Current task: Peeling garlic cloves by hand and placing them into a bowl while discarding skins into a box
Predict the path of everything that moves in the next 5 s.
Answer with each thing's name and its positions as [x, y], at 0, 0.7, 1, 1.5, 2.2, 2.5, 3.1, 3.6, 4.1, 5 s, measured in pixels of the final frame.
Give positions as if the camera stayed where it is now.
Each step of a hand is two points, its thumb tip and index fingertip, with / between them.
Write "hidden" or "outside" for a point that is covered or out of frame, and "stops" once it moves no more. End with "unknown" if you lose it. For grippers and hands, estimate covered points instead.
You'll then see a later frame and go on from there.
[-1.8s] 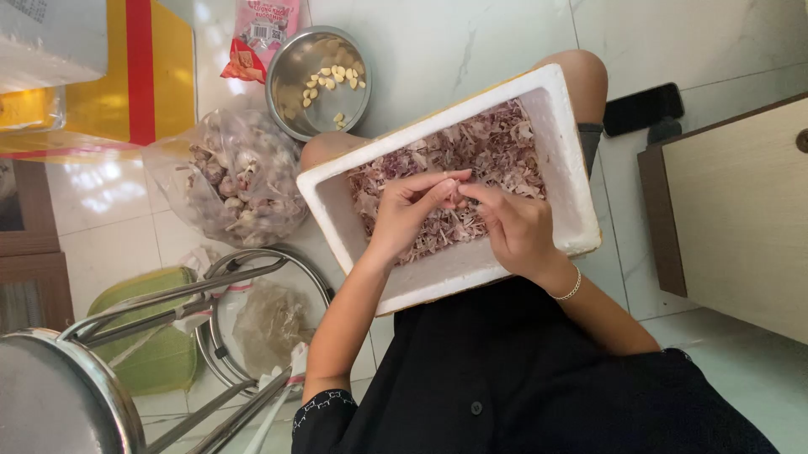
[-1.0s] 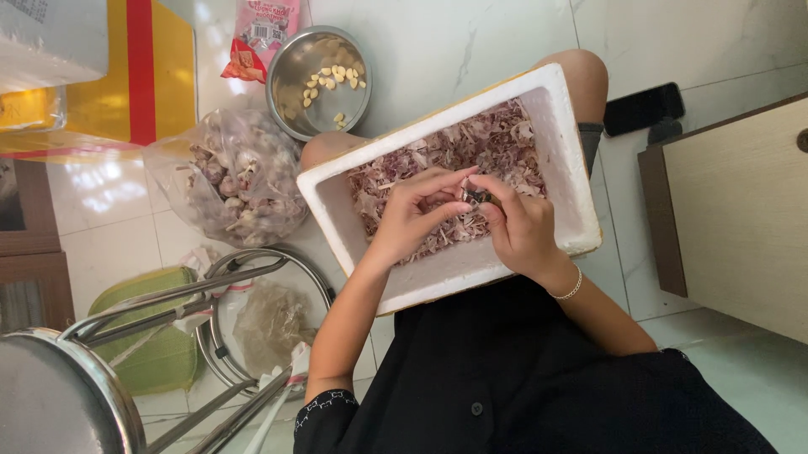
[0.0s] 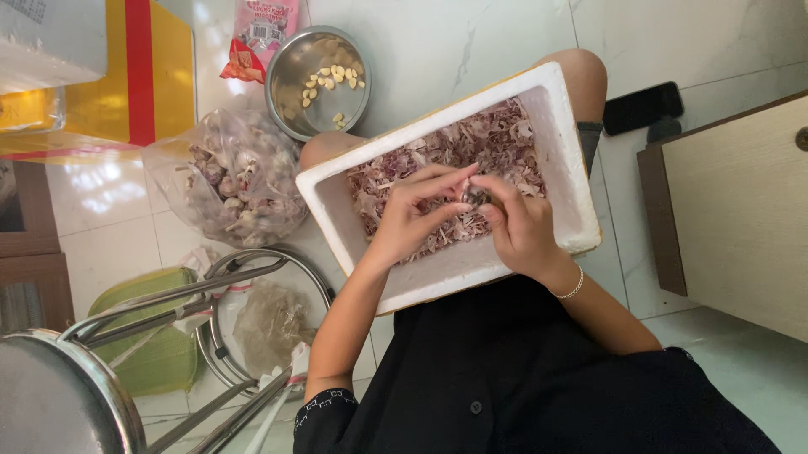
left hand: [471, 208]/[473, 165] [470, 206]/[469, 167] [470, 205]/[467, 168] [470, 206]/[466, 168] [470, 206]/[468, 170] [468, 204]/[469, 169] [465, 195]/[470, 173] [473, 193]/[476, 182] [469, 188]/[476, 173] [461, 187]/[476, 181]
right hand: [489, 203]/[477, 178] [490, 198]/[480, 171] [490, 198]/[481, 170] [491, 197]/[480, 168] [486, 202]/[473, 172] [486, 201]/[472, 176] [496, 189]/[476, 172] [502, 189]/[482, 172] [501, 185]/[486, 168] [491, 189]/[467, 174]

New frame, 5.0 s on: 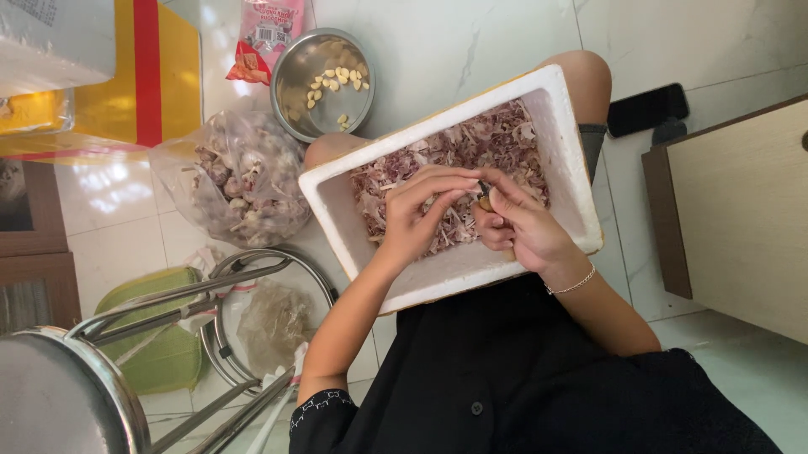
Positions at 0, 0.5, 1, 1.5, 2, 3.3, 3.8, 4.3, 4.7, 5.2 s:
garlic clove: [475, 188] [472, 173] [466, 174] [461, 173] [452, 165] [442, 167] [456, 176] [451, 171] [458, 173] [459, 179]
small wooden-handled knife: [486, 199] [491, 196] [485, 200] [488, 202] [496, 199] [514, 193] [493, 192] [498, 189] [498, 190] [487, 196]
left hand: [465, 187]/[479, 181] [458, 177]/[464, 161] [468, 185]/[464, 158] [465, 180]/[471, 160] [451, 170]/[462, 151] [446, 173]/[459, 148] [461, 184]/[475, 149] [456, 182]/[465, 143] [455, 180]/[466, 150] [457, 183]/[468, 159]
right hand: [495, 190]/[471, 174] [502, 188]/[479, 169] [494, 193]/[472, 173] [496, 196]/[473, 174] [504, 194]/[481, 169] [492, 189]/[503, 187] [479, 192]/[481, 176] [484, 193]/[485, 173] [500, 191]/[492, 171] [494, 200]/[483, 181]

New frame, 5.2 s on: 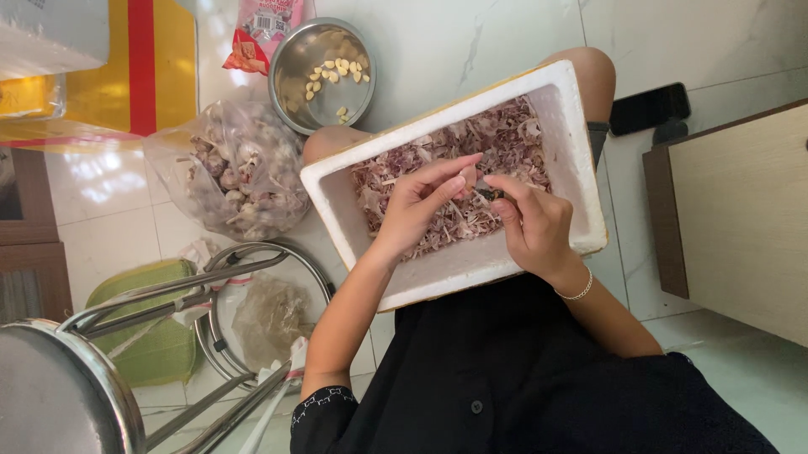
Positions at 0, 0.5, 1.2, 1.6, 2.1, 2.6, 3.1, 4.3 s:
right hand: [499, 199]/[489, 179] [502, 199]/[490, 176] [503, 197]/[491, 164] [499, 205]/[485, 168] [499, 203]/[485, 166] [502, 200]/[488, 163] [499, 200]/[488, 158] [495, 201]/[489, 157]

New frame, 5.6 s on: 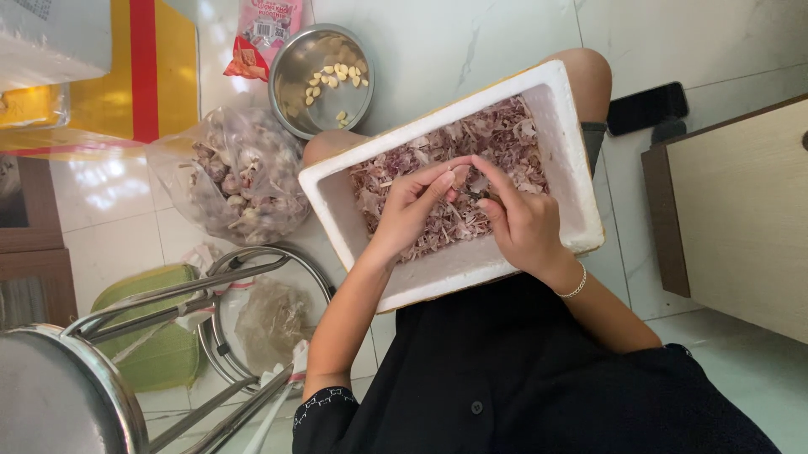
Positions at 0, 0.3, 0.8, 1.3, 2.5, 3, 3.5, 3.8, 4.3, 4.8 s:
right hand: [485, 202]/[477, 159] [488, 201]/[482, 160] [486, 201]/[478, 159] [498, 192]/[488, 154] [490, 197]/[481, 164] [491, 198]/[481, 166] [495, 192]/[478, 179] [501, 187]/[481, 176] [485, 198]/[489, 182] [484, 201]/[492, 195]

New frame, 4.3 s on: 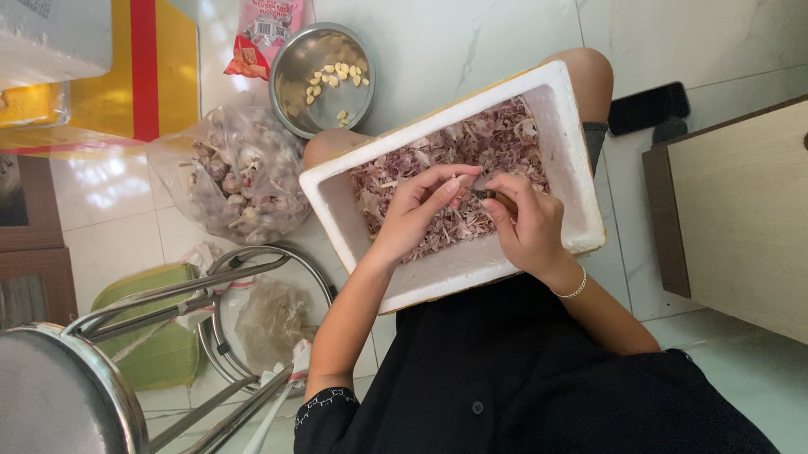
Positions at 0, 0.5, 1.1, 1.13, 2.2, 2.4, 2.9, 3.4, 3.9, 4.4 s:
left hand: [455, 183]/[473, 167] [455, 180]/[473, 164] [452, 179]/[471, 165] [452, 179]/[471, 165] [454, 180]/[482, 168] [455, 178]/[481, 163] [454, 178]/[480, 167] [457, 187]/[471, 168] [451, 177]/[472, 172] [448, 180]/[471, 184]
right hand: [485, 198]/[489, 182] [485, 200]/[492, 194] [487, 201]/[492, 195] [488, 199]/[493, 193] [496, 189]/[484, 174] [494, 190]/[478, 178] [498, 187]/[474, 180] [496, 194]/[481, 177] [491, 199]/[481, 180] [486, 206]/[481, 184]

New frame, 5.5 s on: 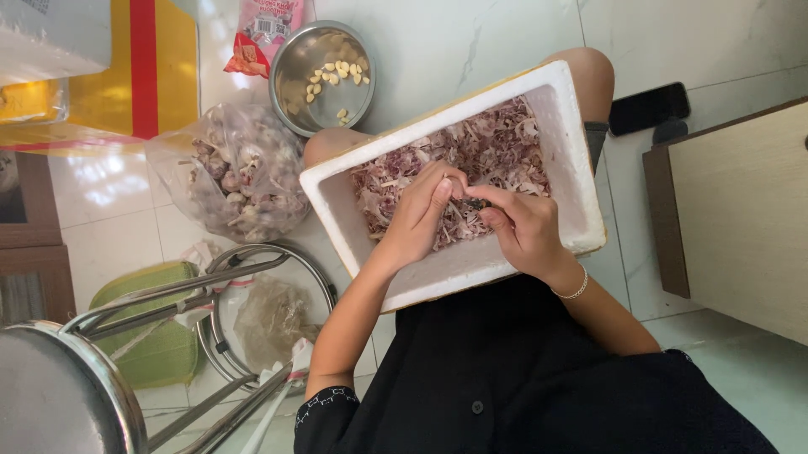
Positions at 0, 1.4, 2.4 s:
small wooden-handled knife: [492, 204] [490, 200] [511, 186]
left hand: [445, 179]/[464, 195] [457, 193]/[461, 213] [451, 184]/[460, 200]
right hand: [484, 208]/[472, 188] [500, 201]/[481, 188] [493, 180]/[495, 172]

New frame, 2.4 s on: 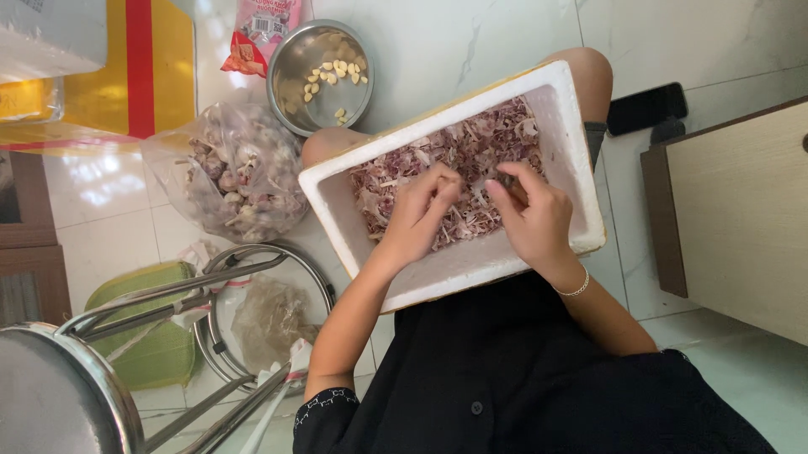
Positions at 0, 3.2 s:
left hand: [451, 183]/[461, 199] [517, 262]/[520, 166]
right hand: [493, 179]/[495, 172] [738, 72]/[743, 48]

